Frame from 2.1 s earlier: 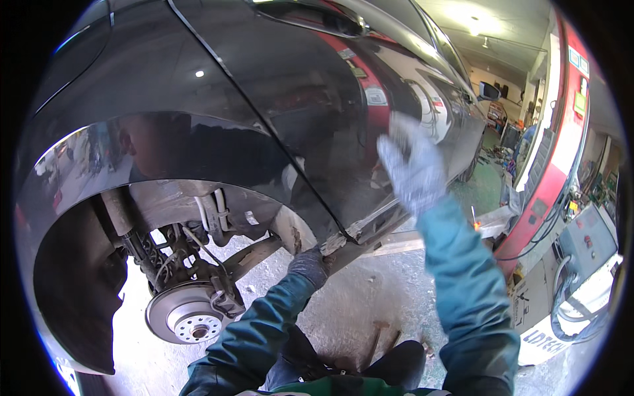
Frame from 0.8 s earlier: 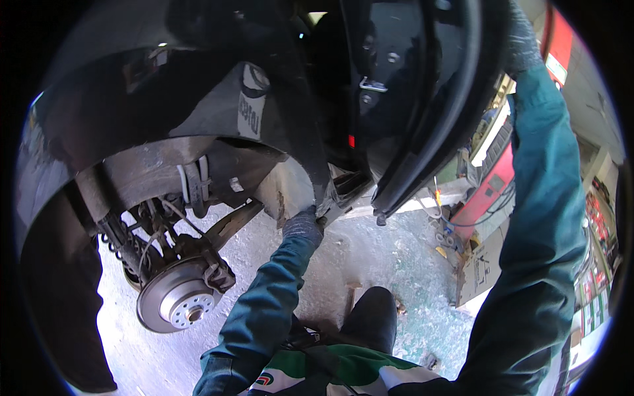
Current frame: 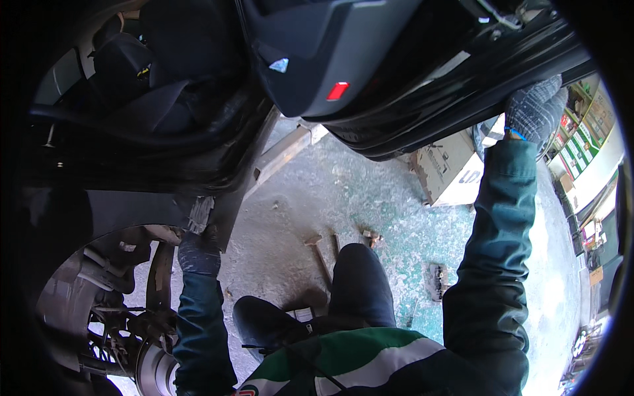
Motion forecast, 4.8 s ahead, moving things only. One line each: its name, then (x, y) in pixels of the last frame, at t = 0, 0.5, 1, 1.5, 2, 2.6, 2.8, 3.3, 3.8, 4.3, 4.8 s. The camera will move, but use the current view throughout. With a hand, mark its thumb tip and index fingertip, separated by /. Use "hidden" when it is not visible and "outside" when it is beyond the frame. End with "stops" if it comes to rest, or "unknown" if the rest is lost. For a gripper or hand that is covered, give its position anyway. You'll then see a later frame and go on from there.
black car door: (406, 64) (409, 77) (408, 74) (385, 74) (377, 75) (403, 81) (403, 74) (400, 68) stops
left hand: (210, 228)/(203, 216) (207, 232)/(194, 220) (201, 230)/(193, 216) (202, 247)/(191, 234) (198, 248)/(188, 237) (188, 244)/(182, 230) (188, 238)/(178, 226) (179, 238)/(169, 224) (174, 239)/(165, 227) (174, 243)/(166, 233) (174, 243)/(168, 237)
right hand: (547, 73)/(549, 67) (534, 69)/(549, 69) (490, 97)/(498, 95) (479, 106)/(485, 102) (478, 111)/(481, 106) (483, 107)/(485, 98) (459, 111)/(463, 105) (436, 122)/(431, 127) (431, 121)/(430, 123) (431, 128)/(430, 127) (429, 122)/(432, 125)

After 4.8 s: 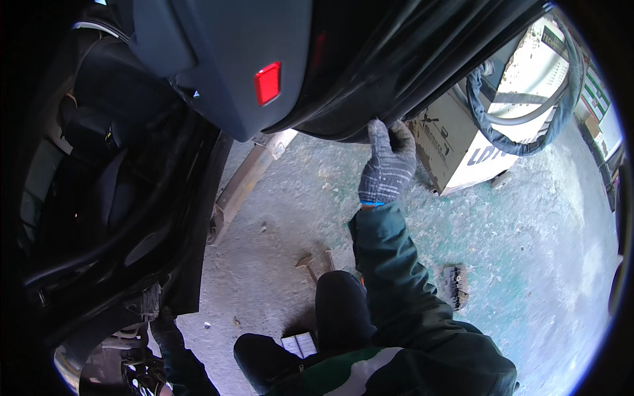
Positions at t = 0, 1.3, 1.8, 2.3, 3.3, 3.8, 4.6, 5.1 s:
black car door: (302, 59) (342, 95) (310, 67) outside outside outside outside outside
left hand: (164, 308)/(160, 301) (188, 330)/(188, 325) (291, 230)/(291, 228) (394, 147)/(417, 129) (371, 110)/(398, 101) (360, 108)/(387, 100) (377, 117)/(367, 113) (370, 117)/(361, 128)
right hand: (377, 124)/(388, 123) (376, 118)/(404, 120) (367, 115)/(392, 118) (391, 107)/(381, 95) (348, 101)/(367, 96) (340, 107)/(377, 101) (361, 128)/(386, 109) (369, 133)/(382, 121)

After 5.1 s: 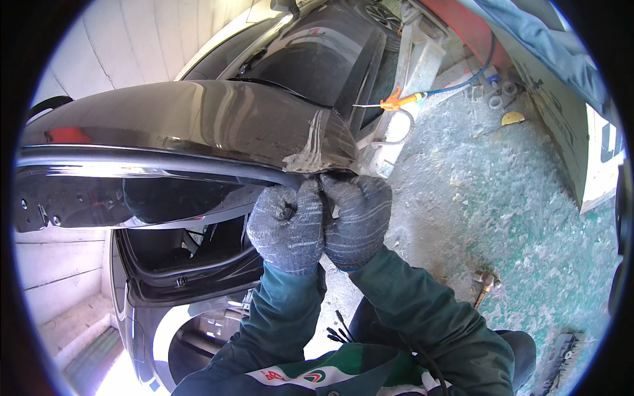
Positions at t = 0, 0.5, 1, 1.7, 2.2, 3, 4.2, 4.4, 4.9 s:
black car door: (168, 168) (167, 162) (167, 157) (201, 110) (218, 113) (247, 154) (219, 100) (214, 100) (203, 92)
steel chisel: hidden hidden hidden hidden hidden (446, 288) (400, 242) (336, 269) (273, 270)
left hand: (311, 186)/(304, 201) (302, 187)/(300, 196) (316, 184)/(309, 183) (339, 214)/(339, 177) (327, 198)/(334, 167) (324, 202)/(329, 172) (334, 193)/(340, 162) stops
right hand: (319, 201)/(327, 184) (319, 202)/(322, 178) (320, 191)/(328, 173) (331, 192)/(341, 172) (377, 187)/(393, 160) (445, 312)/(455, 311) (415, 218)/(418, 202) (371, 218)/(377, 202) (330, 197)/(331, 170)

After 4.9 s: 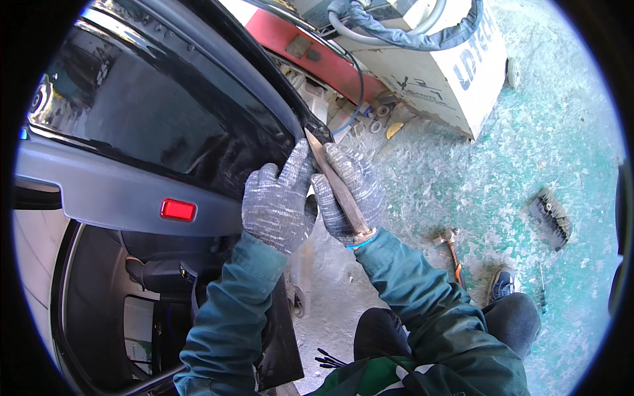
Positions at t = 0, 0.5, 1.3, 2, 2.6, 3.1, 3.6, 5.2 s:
black car door: (163, 124) (158, 117) (186, 137) (199, 145) (199, 145) (199, 145) (199, 145) (152, 124)
steel chisel: (337, 185) (326, 184) (389, 192) (485, 245) stops
rusty cross-peen hammer with metal handle: (397, 293) (397, 293) (397, 293) (397, 293) (385, 285) (362, 200) (373, 146) (363, 127)
left hand: (307, 198)/(306, 159) (307, 194)/(302, 165) (305, 191)/(315, 188) (379, 305)/(381, 305) (362, 293)/(365, 293) (393, 200)/(396, 184) (378, 138)/(391, 135) (298, 138)/(287, 156)
right hand: (316, 181)/(319, 145) (303, 189)/(311, 159) (367, 180)/(367, 171) (434, 268)/(442, 259) (411, 298)/(416, 300) (403, 207)/(415, 202) (417, 144)/(432, 122) (404, 124)/(410, 97)

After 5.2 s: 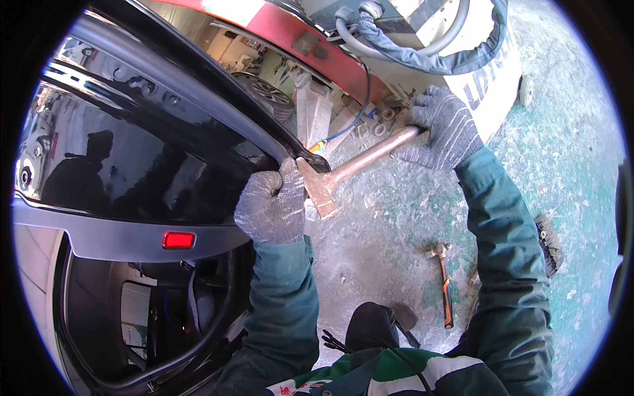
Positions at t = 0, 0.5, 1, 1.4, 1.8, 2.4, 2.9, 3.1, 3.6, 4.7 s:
black car door: (149, 148) (183, 194) stops
rusty cross-peen hammer with metal handle: (359, 163) (360, 171) (362, 170) (362, 169) (364, 166) (380, 163) (385, 163) (393, 163) (402, 165) (409, 188)
ball-peen hammer with orange and black handle: (445, 284) (445, 284) (445, 284) (445, 284) (445, 284) (445, 271) (444, 265) (446, 247) (481, 289) (552, 194)
left hand: (294, 165)/(283, 182) (279, 184)/(298, 180) (319, 181)/(334, 183) (309, 169)/(333, 174) (306, 170)/(333, 172) (310, 175)/(324, 176) (318, 173)/(333, 175) (323, 172)/(335, 171) (335, 173)/(350, 167) (340, 206)/(348, 183)
right hand: (403, 152)/(413, 123) (407, 167)/(425, 146) (408, 169)/(428, 147) (410, 169)/(431, 145) (411, 200)/(423, 200) (442, 293)/(450, 283) (435, 262)/(439, 264) (440, 254)/(447, 259) (478, 284)/(478, 288) (540, 191)/(541, 194)

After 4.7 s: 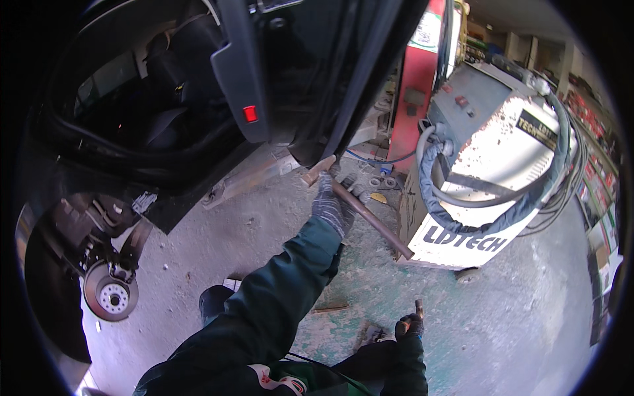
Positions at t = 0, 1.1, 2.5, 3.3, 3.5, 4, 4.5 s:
rusty cross-peen hammer with metal handle: (359, 208) (386, 200) (384, 197) (390, 199) (392, 204) (375, 217) (381, 203)
ball-peen hammer with orange and black handle: (417, 322) (321, 279) (330, 240) (289, 243) (240, 291) (334, 283) (335, 275)
left hand: (325, 173)/(339, 171) (383, 189)/(389, 190) (391, 189)/(399, 197) (388, 192)/(400, 194) (385, 190)/(399, 191) (376, 189)/(380, 205) (380, 183)/(387, 193)
right hand: (413, 313)/(411, 315) (344, 286)/(357, 272) (357, 252)/(369, 240) (302, 264)/(321, 250) (281, 265)/(290, 251) (344, 298)/(360, 290) (345, 289)/(368, 281)

